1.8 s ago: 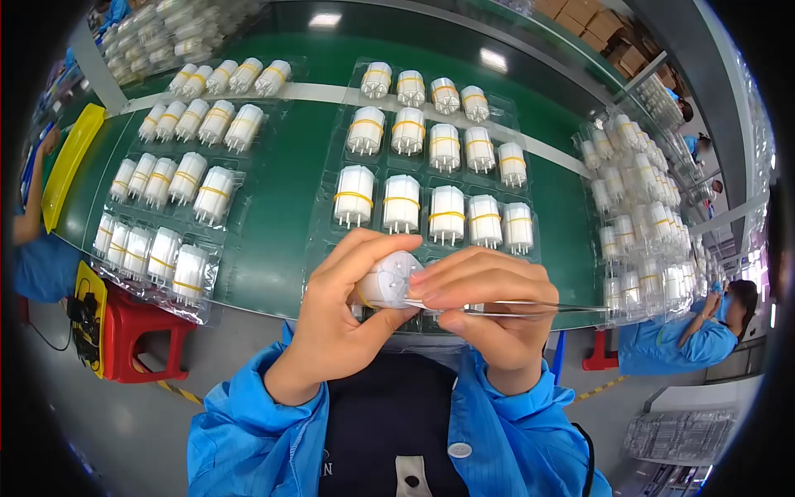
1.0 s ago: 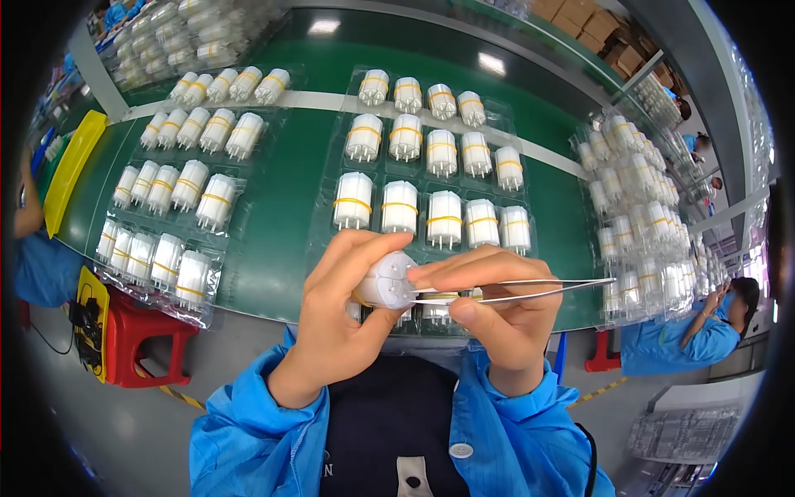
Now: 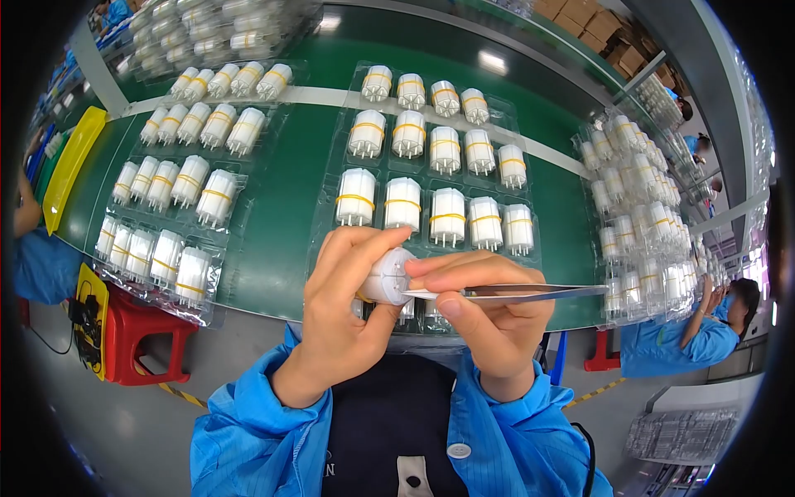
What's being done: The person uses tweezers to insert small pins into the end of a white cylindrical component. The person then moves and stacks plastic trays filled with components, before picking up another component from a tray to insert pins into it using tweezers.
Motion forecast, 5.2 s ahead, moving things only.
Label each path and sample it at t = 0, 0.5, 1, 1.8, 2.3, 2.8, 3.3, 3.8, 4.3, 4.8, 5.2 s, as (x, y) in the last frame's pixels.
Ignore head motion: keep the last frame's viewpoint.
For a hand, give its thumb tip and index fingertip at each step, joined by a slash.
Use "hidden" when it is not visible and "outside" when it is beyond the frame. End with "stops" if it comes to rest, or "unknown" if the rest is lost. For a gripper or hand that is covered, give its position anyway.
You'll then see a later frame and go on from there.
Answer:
metal tweezers: (507, 293) (507, 289) (498, 312) (503, 290) (504, 301) (502, 299) (494, 306) (501, 310) (504, 330) (517, 294) (538, 279)
right hand: (434, 301)/(430, 280) (434, 299)/(430, 281) (420, 303)/(418, 286) (431, 291)/(429, 269) (427, 298)/(425, 280) (427, 302)/(425, 285) (427, 305)/(423, 292) (427, 308)/(429, 292) (420, 307)/(418, 290) (454, 304)/(448, 283) (480, 291)/(476, 263)

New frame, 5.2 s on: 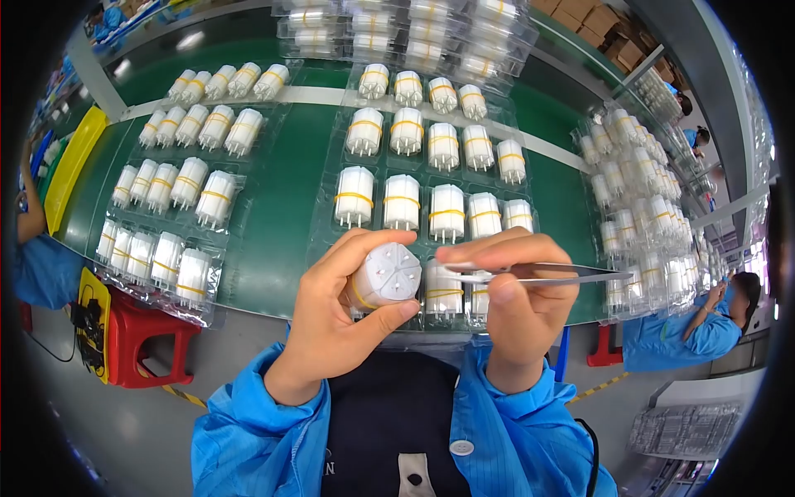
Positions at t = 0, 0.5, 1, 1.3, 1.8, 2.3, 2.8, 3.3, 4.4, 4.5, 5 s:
metal tweezers: (537, 273) (608, 430) (651, 439) (526, 306) (511, 294) (509, 293) (655, 216) hidden hidden hidden (613, 355)
white cylindrical component with yellow band: (386, 275) (375, 271) (367, 272) (375, 283) (383, 289) (389, 289) (388, 253) (478, 89) (488, 110) stops
stack of clear trays of white components: (622, 222) (622, 222) (622, 222) (622, 222) (622, 222) (622, 222) (622, 222) (622, 222) (647, 261) (645, 261) (638, 258)
clear plastic tray of white components: (653, 210) (653, 210) (653, 210) (653, 210) (653, 210) (653, 210) (653, 210) (653, 210) (680, 249) (679, 249) (667, 243)
left hand: (416, 309)/(410, 239) (414, 304)/(402, 235) (408, 301)/(398, 234) (414, 293)/(386, 242) (412, 288)/(403, 238) (407, 286)/(402, 240) (451, 264)/(452, 223) (510, 112)/(505, 73) (523, 146)/(518, 129) (520, 148)/(517, 132) (505, 111)/(492, 99)
right hand: (479, 286)/(474, 258) (557, 483)/(678, 410) (568, 489)/(687, 437) (460, 307)/(471, 275) (437, 289)/(446, 268) (434, 285)/(441, 266) (627, 200)/(622, 188) (666, 264)/(668, 254) (621, 356)/(623, 357) (621, 356)/(624, 357) (627, 347)/(626, 347)

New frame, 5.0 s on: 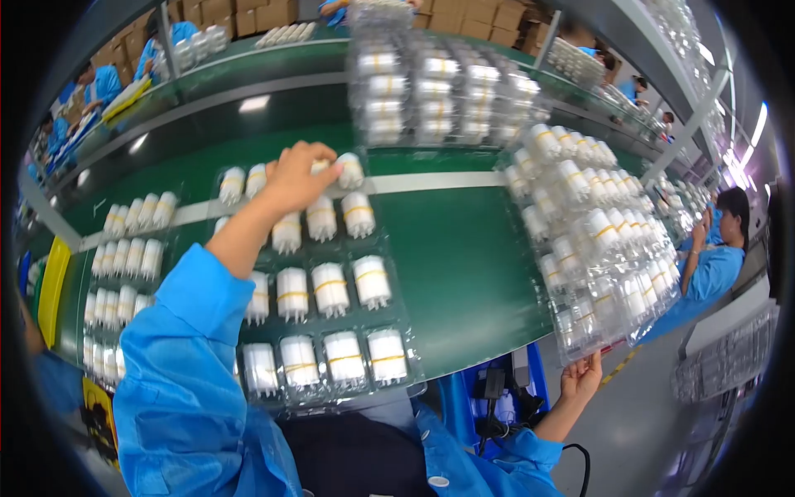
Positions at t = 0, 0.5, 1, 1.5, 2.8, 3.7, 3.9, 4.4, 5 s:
metal tweezers: (584, 363) (511, 293) (394, 190) (345, 211) (162, 270) (668, 361) (665, 348) (680, 341) (660, 380)
clear plastic tray of white components: (296, 273) (280, 277) (279, 283) (212, 312) (121, 281) stops
stack of clear trays of white components: (584, 248) (574, 245) (574, 245) (574, 245) (574, 245) (574, 245) (574, 245) (574, 245) (582, 272)
clear plastic tray of white components: (609, 220) (610, 215) (610, 215) (610, 215) (610, 215) (610, 215) (610, 215) (610, 215) (603, 245)
left hand: (339, 171)/(332, 162) (211, 330)/(193, 286) (253, 399)/(195, 342) (184, 415)/(136, 346) (63, 359)/(64, 340) (85, 420)/(74, 413) (206, 383)/(201, 353) (491, 339)/(505, 305) (568, 237)/(545, 222)
right hand: (599, 348)/(597, 349) (602, 349)/(607, 327) (378, 211)/(379, 197) (325, 230)/(331, 199) (144, 270)/(159, 249) (666, 334)/(674, 324) (664, 333)/(656, 333) (670, 318)/(679, 314) (651, 354)/(672, 346)

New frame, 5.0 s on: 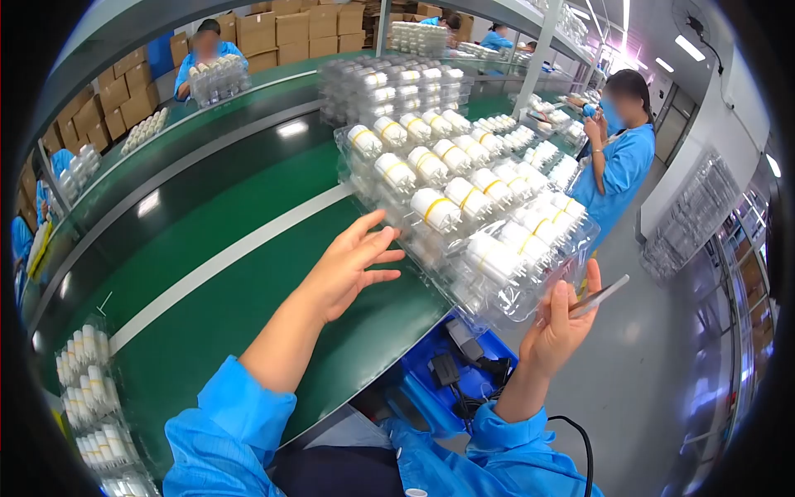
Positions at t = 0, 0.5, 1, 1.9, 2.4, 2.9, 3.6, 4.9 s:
metal tweezers: (586, 303) (568, 283) (494, 327) hidden hidden hidden hidden (559, 245)
stack of clear trays of white components: (460, 236) (453, 231) (454, 230) (457, 235) (429, 263) (417, 265) (391, 261) (409, 234)
clear plastic tray of white components: (475, 199) (467, 186) (468, 187) (473, 193) (457, 227) (450, 221) (417, 206) (429, 183)
left hand: (386, 225)/(379, 216) (412, 224)/(390, 196) (391, 262)/(376, 250) (361, 259)/(346, 249) (279, 237)/(287, 234) (295, 247)/(293, 240) (362, 291)/(338, 268) (349, 182)/(328, 185)
right hand: (556, 285)/(585, 262) (548, 267)/(561, 254) (509, 310)/(501, 299) (492, 322)/(504, 304) (526, 342)/(529, 330) (533, 337)/(528, 326) (446, 334)/(462, 316) (556, 234)/(540, 240)

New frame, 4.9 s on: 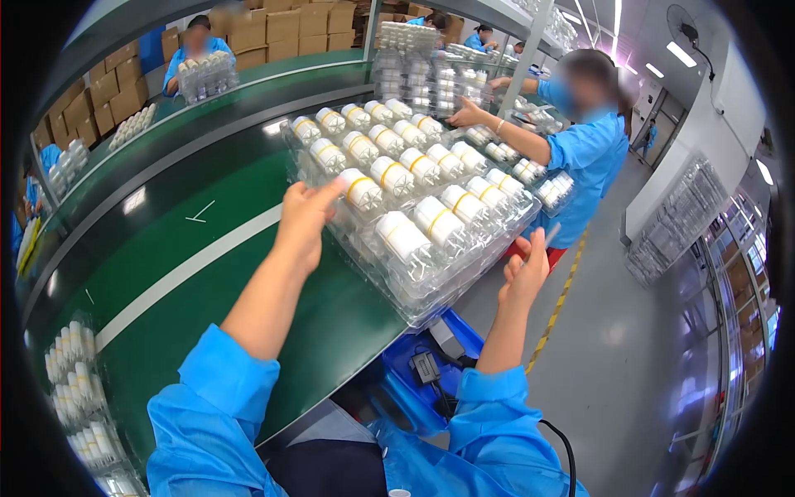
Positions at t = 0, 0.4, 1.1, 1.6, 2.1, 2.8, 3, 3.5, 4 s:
metal tweezers: (545, 242) (547, 208) (468, 270) (311, 371) (390, 339) (460, 305) (455, 326) (427, 347) (472, 340)
stack of clear trays of white components: (407, 226) (407, 226) (407, 226) (407, 226) (407, 226) (376, 219) (372, 227) (355, 233) (359, 220)
clear plastic tray of white components: (416, 180) (415, 179) (289, 264) (197, 344) stops
left hand: (337, 177)/(315, 180) (340, 173)/(304, 157) (180, 264)/(146, 209) (131, 362)/(108, 333) (177, 445)/(143, 412) (187, 453)/(165, 429) stops
right hand: (542, 231)/(527, 237) (525, 200)/(534, 191) (414, 272)/(448, 220) (271, 380)/(290, 340) (482, 315)/(478, 306) (456, 292)/(446, 292) (456, 312)/(444, 310) (427, 325)/(412, 327) (484, 323)/(471, 308)

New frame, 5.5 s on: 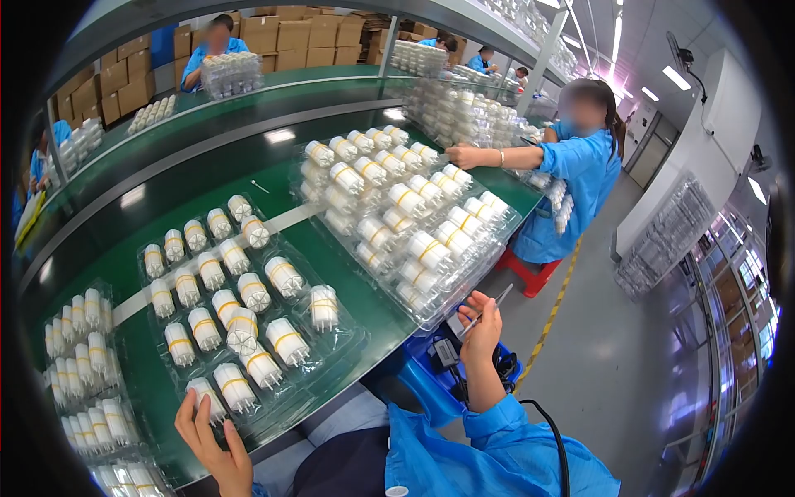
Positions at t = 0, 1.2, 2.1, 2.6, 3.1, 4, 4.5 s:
metal tweezers: (484, 312) (527, 308) (376, 293) (333, 257) (337, 295) (345, 289) (320, 322)
clear plastic tray of white components: (241, 313) (241, 313) (241, 313) (236, 316) (236, 322) (215, 329) (215, 329)
white cylindrical component with yellow band: (323, 307) (323, 307) (323, 307) (323, 307) (323, 320) (321, 312) (304, 346)
white cylindrical component with yellow band: (206, 400) (206, 400) (204, 399) (202, 398) (190, 397) stops
right hand: (493, 297)/(475, 294) (540, 294)/(512, 281) (388, 271)/(354, 288) (318, 267)/(317, 263) (333, 312)/(318, 297) (328, 341)/(325, 289) (319, 364)/(302, 322)

